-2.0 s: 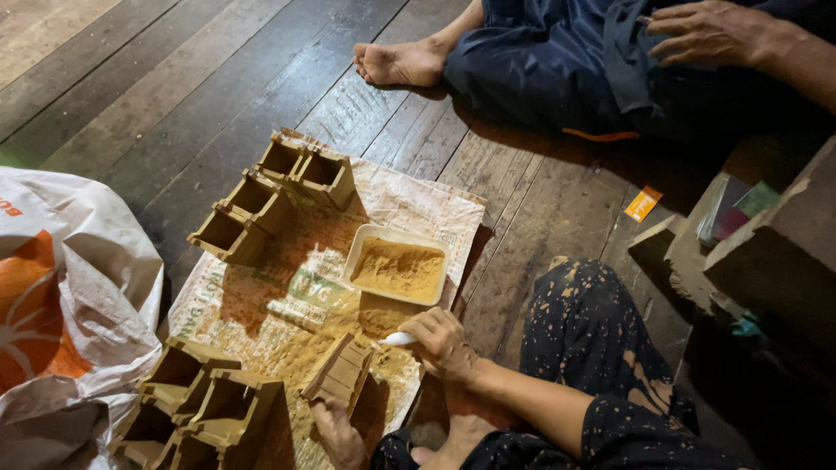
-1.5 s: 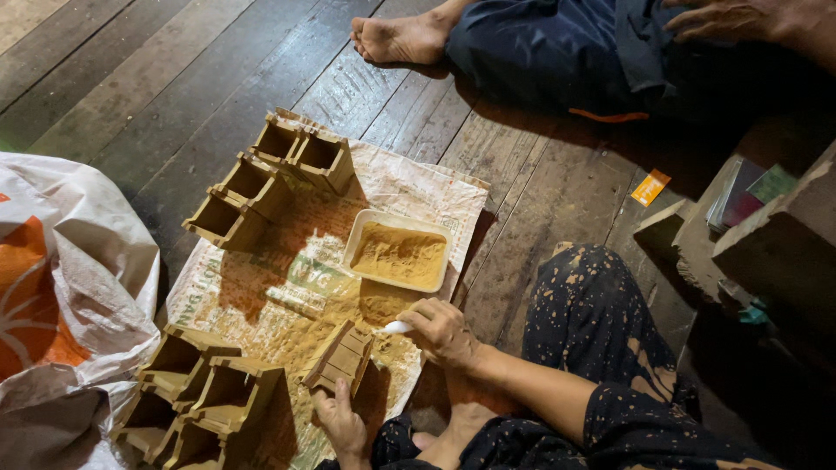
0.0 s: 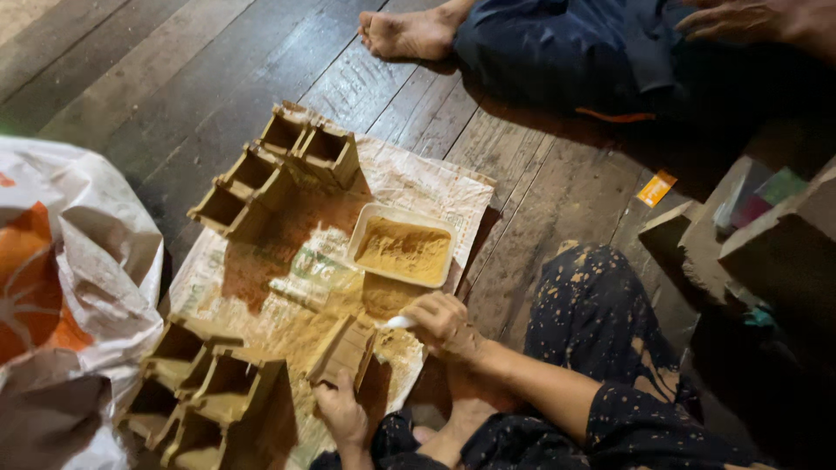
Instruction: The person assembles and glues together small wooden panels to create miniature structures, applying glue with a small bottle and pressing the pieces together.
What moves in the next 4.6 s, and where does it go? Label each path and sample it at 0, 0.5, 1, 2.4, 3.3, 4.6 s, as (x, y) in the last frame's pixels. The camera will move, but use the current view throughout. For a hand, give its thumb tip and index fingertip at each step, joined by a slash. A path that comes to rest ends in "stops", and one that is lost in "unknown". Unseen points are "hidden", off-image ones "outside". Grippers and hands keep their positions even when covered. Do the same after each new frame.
small slatted wooden box: (344, 354) (350, 343) (354, 338) (331, 343) (335, 346) (335, 355)
small white glue bottle: (404, 321) (407, 315) (402, 315) (439, 274) (507, 242) (497, 250)
left hand: (342, 369)/(341, 374) (355, 360)/(341, 354) (359, 366)/(352, 361) (355, 375)/(344, 364) (348, 379)/(347, 377) (328, 372)/(321, 392)
right hand: (407, 321)/(403, 310) (407, 321)/(399, 312) (406, 318)/(397, 316) (446, 282)/(448, 267) (520, 255)/(525, 223) (416, 241)/(413, 242)

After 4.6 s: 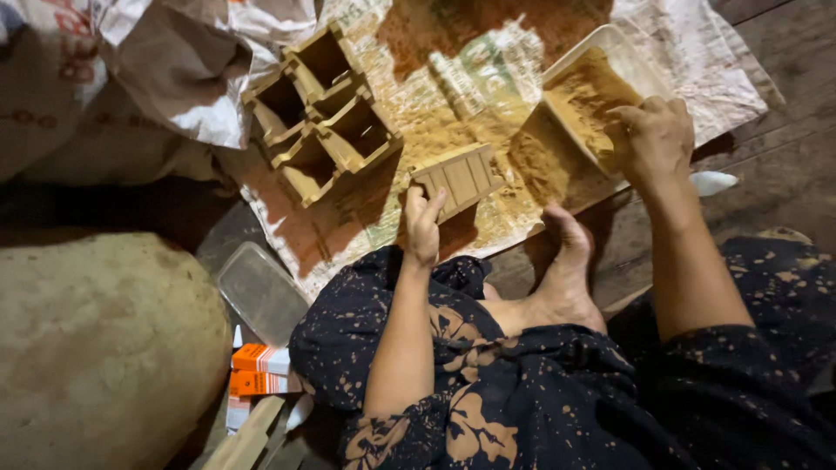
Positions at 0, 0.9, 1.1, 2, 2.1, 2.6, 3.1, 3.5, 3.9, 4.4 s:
left hand: (441, 191)/(425, 204) (455, 201)/(441, 186) (456, 201)/(443, 185) (457, 197)/(444, 186) (454, 196)/(441, 182) (442, 192)/(433, 174) (419, 186)/(430, 177) (425, 187)/(423, 174) (420, 182)/(417, 174) (420, 189)/(421, 177)
right hand: (613, 116)/(608, 114) (514, 189)/(513, 182) (499, 198)/(503, 183) (501, 204)/(512, 168) (509, 196)/(512, 171) (519, 196)/(496, 185) (631, 141)/(623, 164) (487, 183)/(486, 190) (453, 217)/(457, 192) (601, 137)/(602, 121)

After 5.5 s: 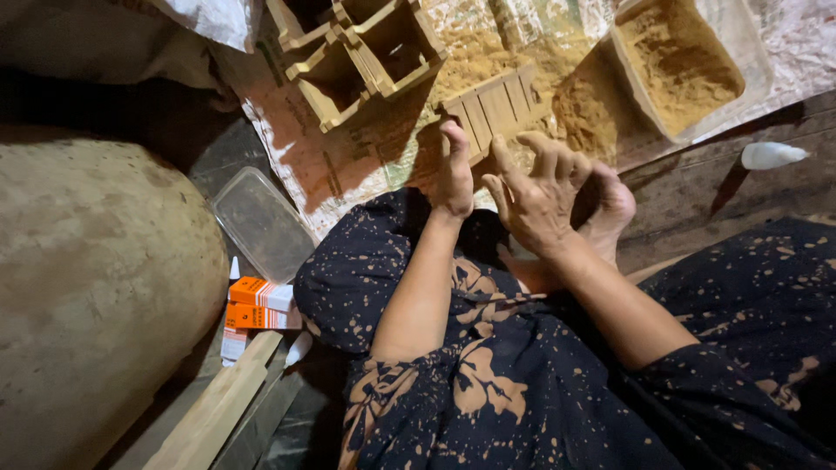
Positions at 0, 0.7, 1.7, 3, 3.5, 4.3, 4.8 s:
small slatted wooden box: (494, 111) (499, 116) (507, 116) (507, 123) (505, 122) (494, 118) (493, 119)
left hand: (457, 120)/(459, 120) (450, 118)/(462, 131) (462, 128)/(459, 115) (460, 126)/(475, 118) (444, 123)/(460, 147) (439, 130)/(465, 109) (432, 125)/(448, 124)
right hand: (488, 171)/(496, 140) (490, 175)/(497, 143) (584, 119)/(582, 133) (478, 152)/(508, 97) (568, 106)/(571, 89) (511, 170)/(510, 138) (495, 165)/(497, 140)

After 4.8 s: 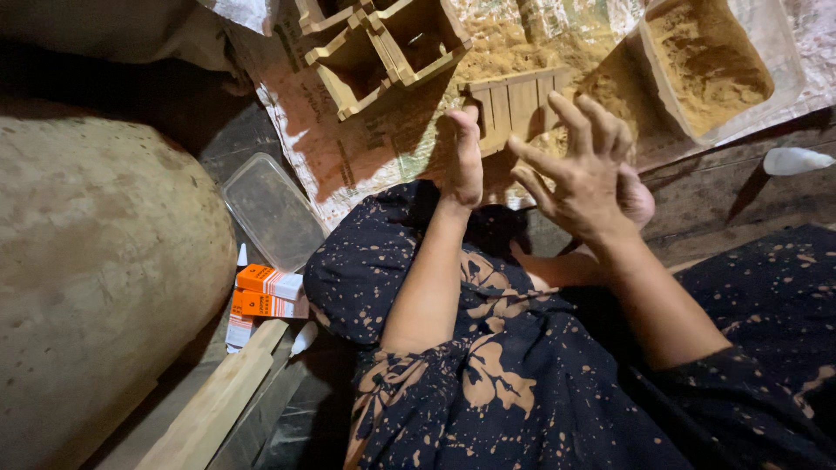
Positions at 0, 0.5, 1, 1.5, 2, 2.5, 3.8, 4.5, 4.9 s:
small slatted wooden box: (517, 110) (528, 115) (530, 115) (523, 113) (518, 111) (524, 109) (528, 116) (532, 133) (531, 126)
left hand: (455, 114)/(469, 114) (475, 114)/(487, 133) (476, 115)/(484, 139) (459, 117)/(466, 140) (463, 117)/(485, 107) (469, 118)/(484, 107) (469, 121)/(485, 95) (509, 118)/(501, 102) (501, 127)/(492, 118)
right hand: (516, 158)/(521, 132) (501, 144)/(539, 81) (602, 48)/(624, 51) (696, 79)/(692, 73) (545, 141)/(527, 133) (545, 149)/(522, 131) (674, 82)/(686, 62) (593, 106)/(595, 94) (596, 109)/(598, 82)

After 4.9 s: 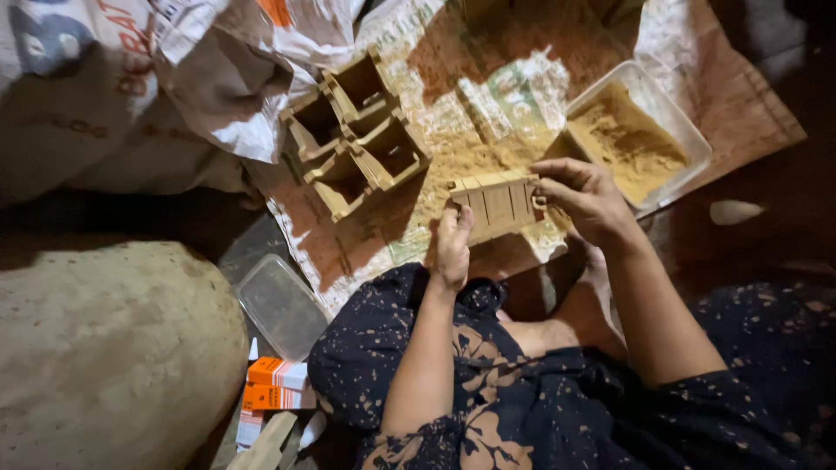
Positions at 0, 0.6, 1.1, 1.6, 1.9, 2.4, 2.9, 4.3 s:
left hand: (470, 211)/(464, 203) (481, 221)/(479, 228) (482, 218)/(478, 228) (489, 217)/(484, 227) (475, 204)/(466, 193) (483, 212)/(468, 189) (482, 212)/(470, 189) (482, 219)/(471, 211)
right hand: (534, 191)/(532, 171) (522, 196)/(535, 180) (529, 192)/(535, 178) (530, 187)/(555, 163) (622, 163)/(623, 155) (592, 163)/(591, 158) (497, 204)/(499, 191) (555, 169)/(558, 158)

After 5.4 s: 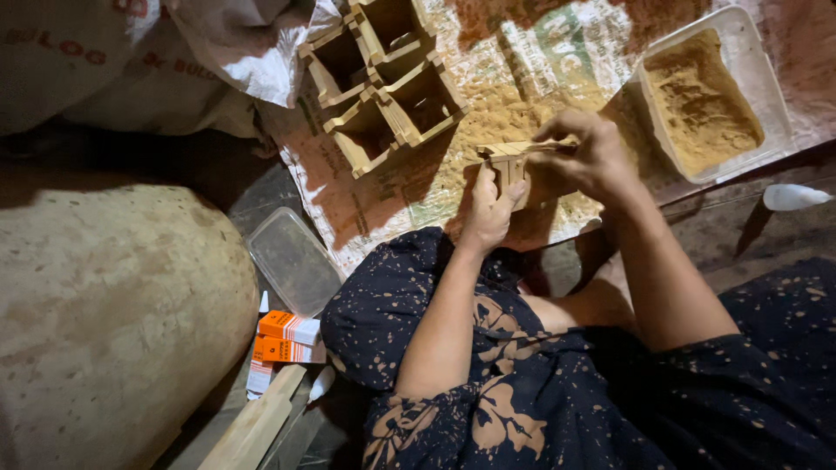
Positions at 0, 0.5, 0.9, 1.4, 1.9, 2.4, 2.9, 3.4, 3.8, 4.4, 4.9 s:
left hand: (522, 182)/(513, 163) (521, 184)/(512, 174) (522, 184)/(512, 164) (533, 192)/(518, 184) (517, 203)/(521, 170) (525, 202)/(529, 175) (525, 198)/(521, 174) (530, 192)/(521, 170) (532, 192)/(523, 162) stops
right hand: (533, 161)/(534, 147) (524, 161)/(530, 144) (603, 96)/(600, 102) (692, 124)/(684, 128) (512, 160)/(526, 154) (510, 152)/(521, 143) (532, 132)/(543, 125) (688, 128)/(673, 133) (587, 160)/(594, 149) (589, 157)/(600, 142) (556, 187)/(567, 160)

